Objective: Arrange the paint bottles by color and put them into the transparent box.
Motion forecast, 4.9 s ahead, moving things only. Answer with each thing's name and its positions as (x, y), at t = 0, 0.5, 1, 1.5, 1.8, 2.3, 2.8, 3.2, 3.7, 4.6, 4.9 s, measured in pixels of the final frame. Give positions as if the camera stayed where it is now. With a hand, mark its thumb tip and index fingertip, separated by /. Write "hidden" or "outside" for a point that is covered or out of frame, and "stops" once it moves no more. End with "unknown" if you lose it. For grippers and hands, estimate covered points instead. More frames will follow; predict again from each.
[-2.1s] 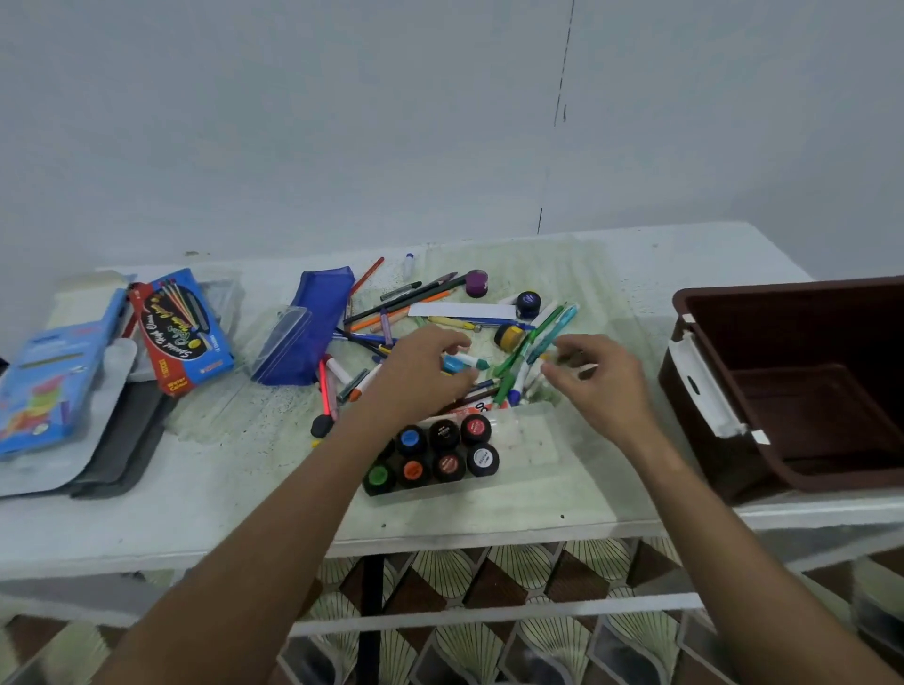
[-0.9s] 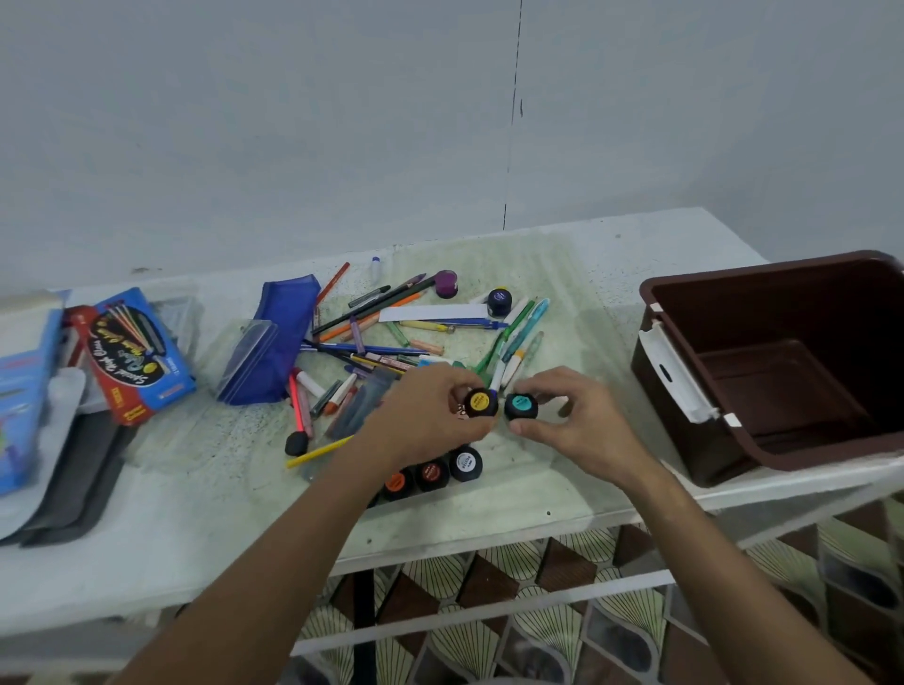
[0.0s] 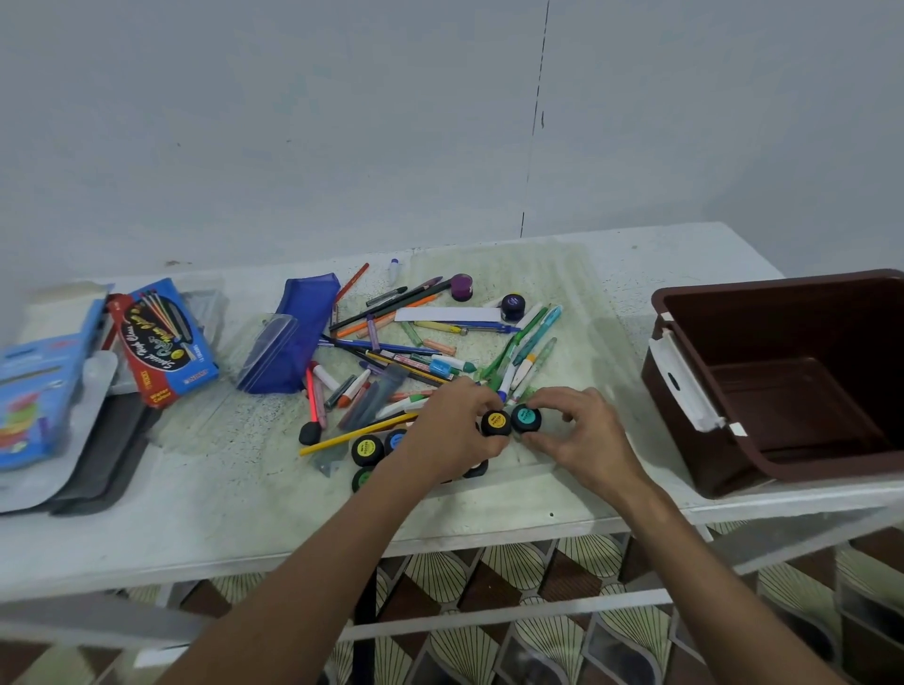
purple paint bottle: (462, 287) (462, 287) (462, 287) (461, 285) (458, 283) (493, 425) (505, 443) (508, 445) (505, 453) stops
dark blue paint bottle: (513, 306) (513, 306) (513, 306) (513, 306) (511, 308) (537, 430) (540, 443) (539, 445) hidden hidden hidden
left hand: (509, 433)/(503, 411) (510, 435)/(507, 422) (465, 316)/(459, 295) (464, 293)/(465, 279) (463, 299)/(448, 278) (510, 444)/(491, 411) (538, 471)/(501, 439) (539, 473)/(504, 445) (460, 422)/(449, 409) (215, 417)/(129, 410) (218, 428)/(118, 417)
right hand: (521, 437)/(521, 405) (521, 436)/(520, 405) (514, 327)/(522, 305) (505, 315)/(518, 284) (503, 320)/(514, 286) (534, 453)/(531, 403) (538, 467)/(536, 425) (535, 467)/(536, 428) (499, 431)/(500, 398) (268, 351)/(272, 293) (279, 352)/(282, 286)

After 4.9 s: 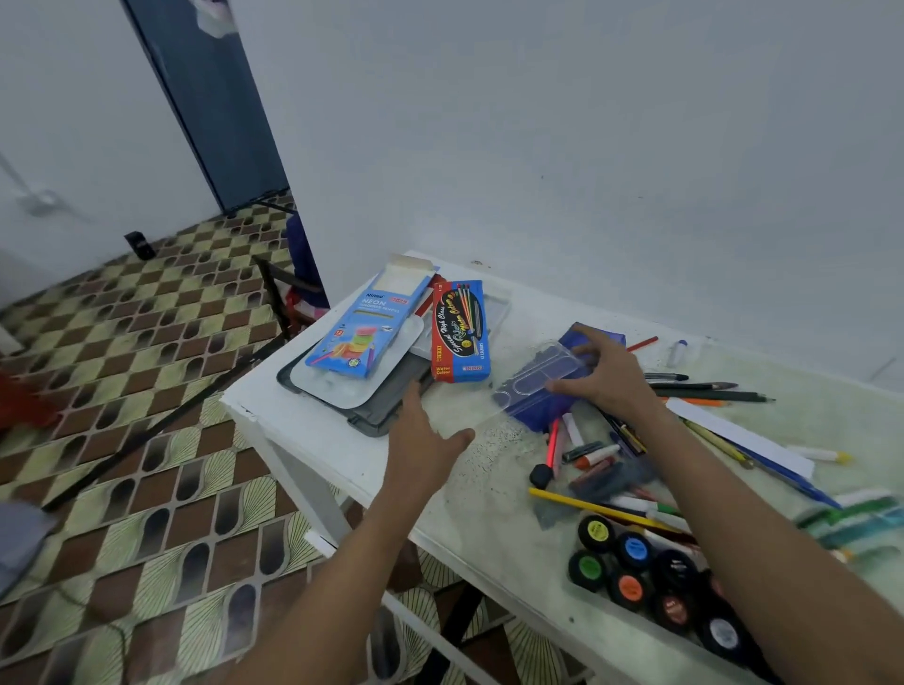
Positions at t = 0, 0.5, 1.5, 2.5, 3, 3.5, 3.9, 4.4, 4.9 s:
yellow paint bottle: (772, 610) (772, 610) (772, 610) (772, 610) (776, 617) outside hidden outside outside
teal paint bottle: (825, 635) (825, 635) (825, 635) (825, 635) (833, 643) outside hidden hidden outside
purple paint bottle: (776, 661) (776, 661) (776, 661) (776, 661) (780, 666) outside hidden hidden outside
transparent paint box with bottles: (689, 590) (689, 590) (689, 590) (689, 590) (693, 599) outside outside outside outside
transparent paint box lid: (538, 379) (679, 539) (713, 608) (726, 622) (720, 620) outside hidden outside outside
left hand: (477, 428)/(417, 378) (589, 553)/(546, 439) (626, 603)/(598, 493) (603, 571)/(593, 521) (642, 631)/(602, 497) outside/(778, 382) outside outside outside
right hand: (547, 386)/(573, 327) (735, 596)/(812, 538) outside/(866, 650) outside/(881, 650) outside/(871, 629) outside unknown

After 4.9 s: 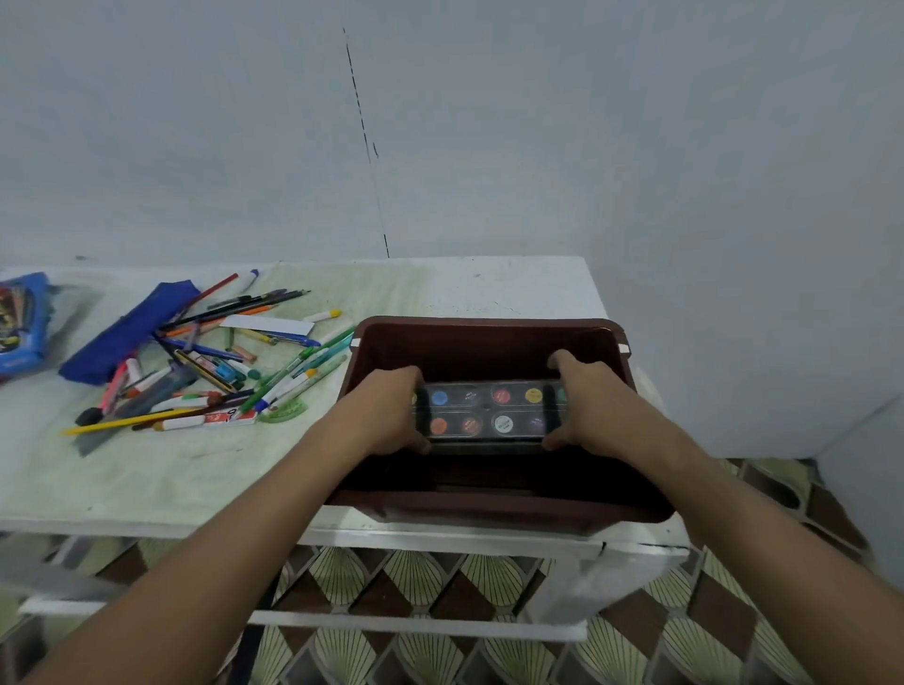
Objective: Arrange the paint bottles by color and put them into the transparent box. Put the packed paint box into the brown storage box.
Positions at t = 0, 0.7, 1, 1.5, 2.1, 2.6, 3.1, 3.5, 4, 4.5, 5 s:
teal paint bottle: (570, 383) (566, 407) (564, 402) (560, 395) (555, 386) stops
red and blue crayon box: (20, 323) (20, 323) (20, 323) (20, 323) (20, 323) (20, 323) (22, 325) (88, 311) (94, 310) (122, 314) (122, 314)
white ridged plastic tray: (66, 305) (66, 305) (66, 305) (66, 305) (66, 305) (66, 305) (66, 305) (30, 326) (52, 332) (56, 341) (42, 356)
clear plastic marker tray: hidden hidden hidden hidden hidden hidden hidden hidden outside outside (28, 269)
left hand: (432, 451)/(422, 389) (419, 454)/(431, 395) (420, 426)/(422, 383) (417, 422)/(422, 379) (259, 300)/(260, 278) outside outside outside outside outside (34, 280)/(24, 262)
right hand: (541, 450)/(544, 375) (562, 458)/(545, 398) (550, 425)/(557, 391) (550, 424)/(553, 388) (306, 317)/(304, 298) outside outside/(44, 314) (69, 308)/(111, 299) (48, 305)/(71, 290) (49, 296)/(78, 266) (54, 283)/(81, 256)

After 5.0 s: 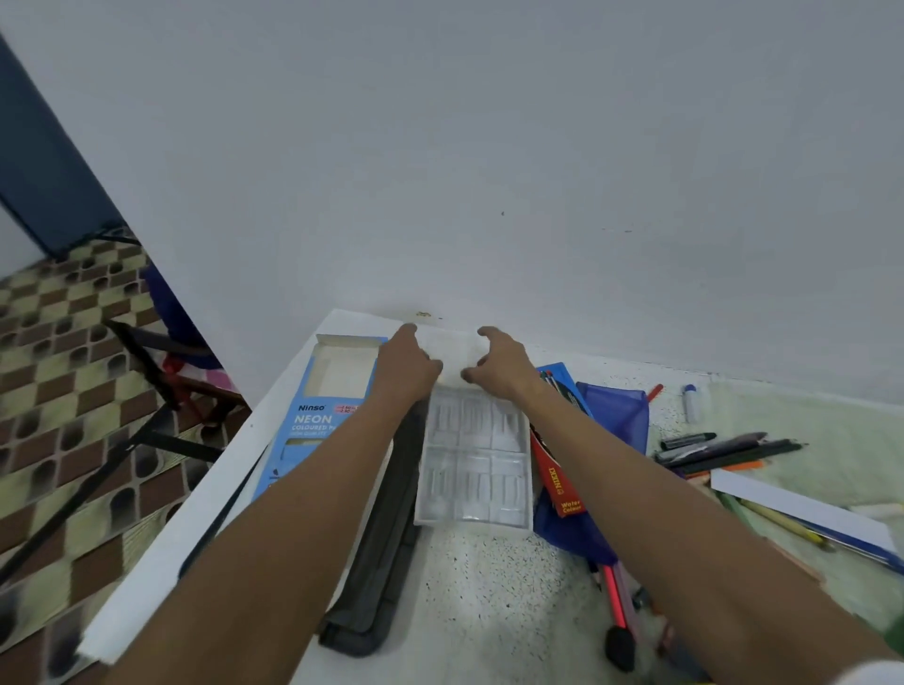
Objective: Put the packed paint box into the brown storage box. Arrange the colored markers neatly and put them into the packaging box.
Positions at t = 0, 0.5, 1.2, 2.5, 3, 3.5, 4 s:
clear plastic marker tray: (449, 353) (526, 255) outside outside stops
light green-capped white marker: (746, 656) (746, 656) (746, 656) (746, 656) (773, 647) outside outside
left hand: (436, 362)/(416, 331) (480, 238)/(428, 204) (778, 679)/(719, 605) (784, 682)/(765, 613) (777, 670)/(779, 607) outside outside
right hand: (464, 371)/(479, 333) (553, 292)/(570, 272) outside outside/(891, 668) outside/(834, 625) outside outside

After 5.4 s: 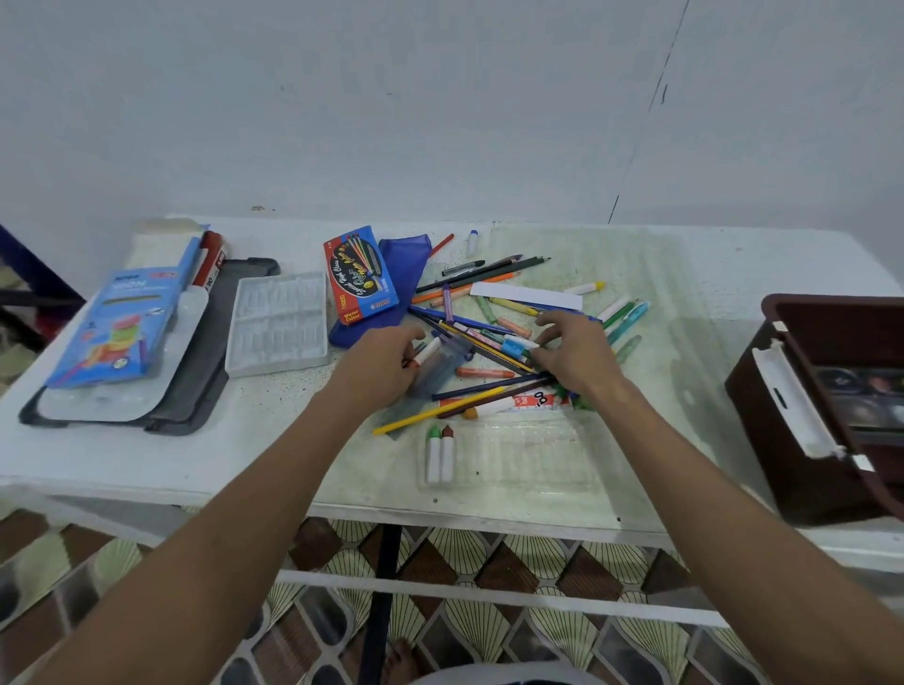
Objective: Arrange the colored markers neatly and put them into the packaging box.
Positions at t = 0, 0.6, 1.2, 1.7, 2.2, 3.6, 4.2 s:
orange-capped white marker: (424, 353) (443, 437) (459, 464) (460, 459) stops
dark green-capped white marker: (524, 343) (499, 423) (472, 462) (472, 456) stops
red-capped white marker: (399, 347) (399, 347) (399, 347) (399, 347) (399, 347) hidden (417, 337)
ochre-capped white marker: (489, 408) (489, 408) (489, 408) (489, 408) (489, 408) (483, 410) (489, 382)
left hand: (416, 364)/(423, 328) (464, 403)/(447, 367) (464, 436)/(457, 407) (455, 478)/(467, 441) (461, 472)/(470, 431) (398, 346)/(429, 313) (421, 332)/(423, 290)
right hand: (532, 351)/(538, 320) (491, 416)/(500, 362) (477, 459)/(485, 395) (475, 478)/(474, 412) (481, 465)/(476, 409) (493, 412)/(483, 363) (497, 388)/(497, 345)

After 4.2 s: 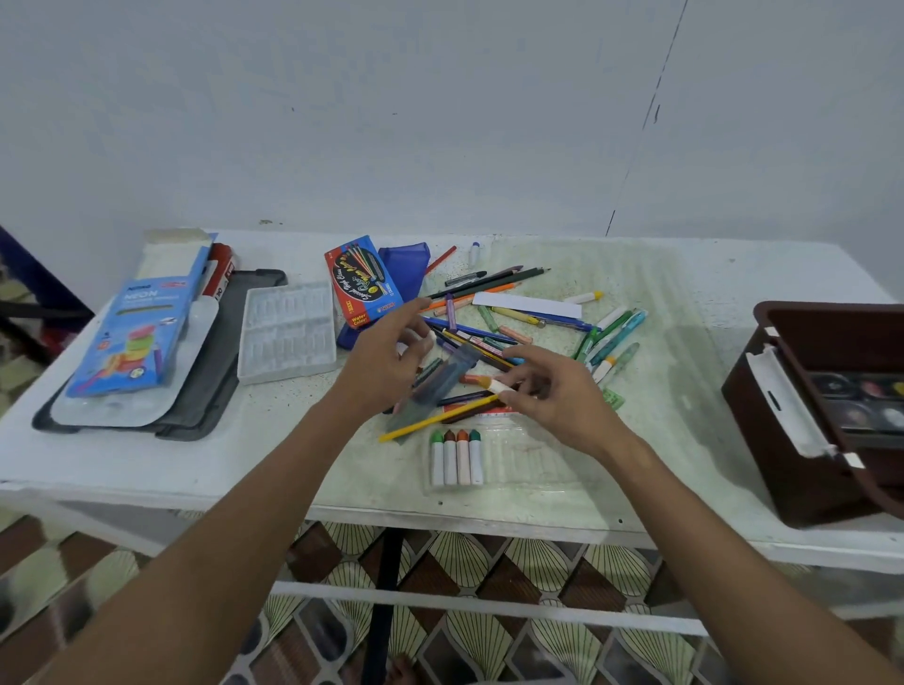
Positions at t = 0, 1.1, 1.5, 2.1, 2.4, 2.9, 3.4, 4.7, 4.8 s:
red-capped white marker: (422, 343) (490, 455) (488, 452) (492, 461) (492, 461) (492, 461) (492, 461) hidden hidden
ochre-capped white marker: (493, 386) (503, 455) (502, 452) (508, 459) (508, 459) (508, 459) (508, 459) hidden hidden
blue-capped white marker: (582, 381) (582, 381) (582, 381) (582, 381) (584, 378) (579, 376) (527, 375) (514, 461) (515, 460)
yellow-capped white marker: (602, 370) (602, 370) (602, 370) (605, 368) (606, 367) (607, 367) (564, 401) (530, 458) (530, 457)
left hand: (427, 338)/(428, 298) (494, 470)/(492, 415) (496, 462)/(491, 406) (586, 384)/(590, 334) (582, 391)/(590, 344) (575, 378)/(580, 341) (528, 376)/(523, 360) (522, 448)/(518, 426) (524, 450)/(518, 425)
right hand: (501, 393)/(500, 351) (512, 460)/(511, 420) (502, 467)/(499, 420) (599, 365)/(623, 329) (595, 381)/(612, 338) (594, 384)/(606, 344) (568, 416)/(572, 381) (529, 463)/(522, 434) (530, 463)/(525, 429)

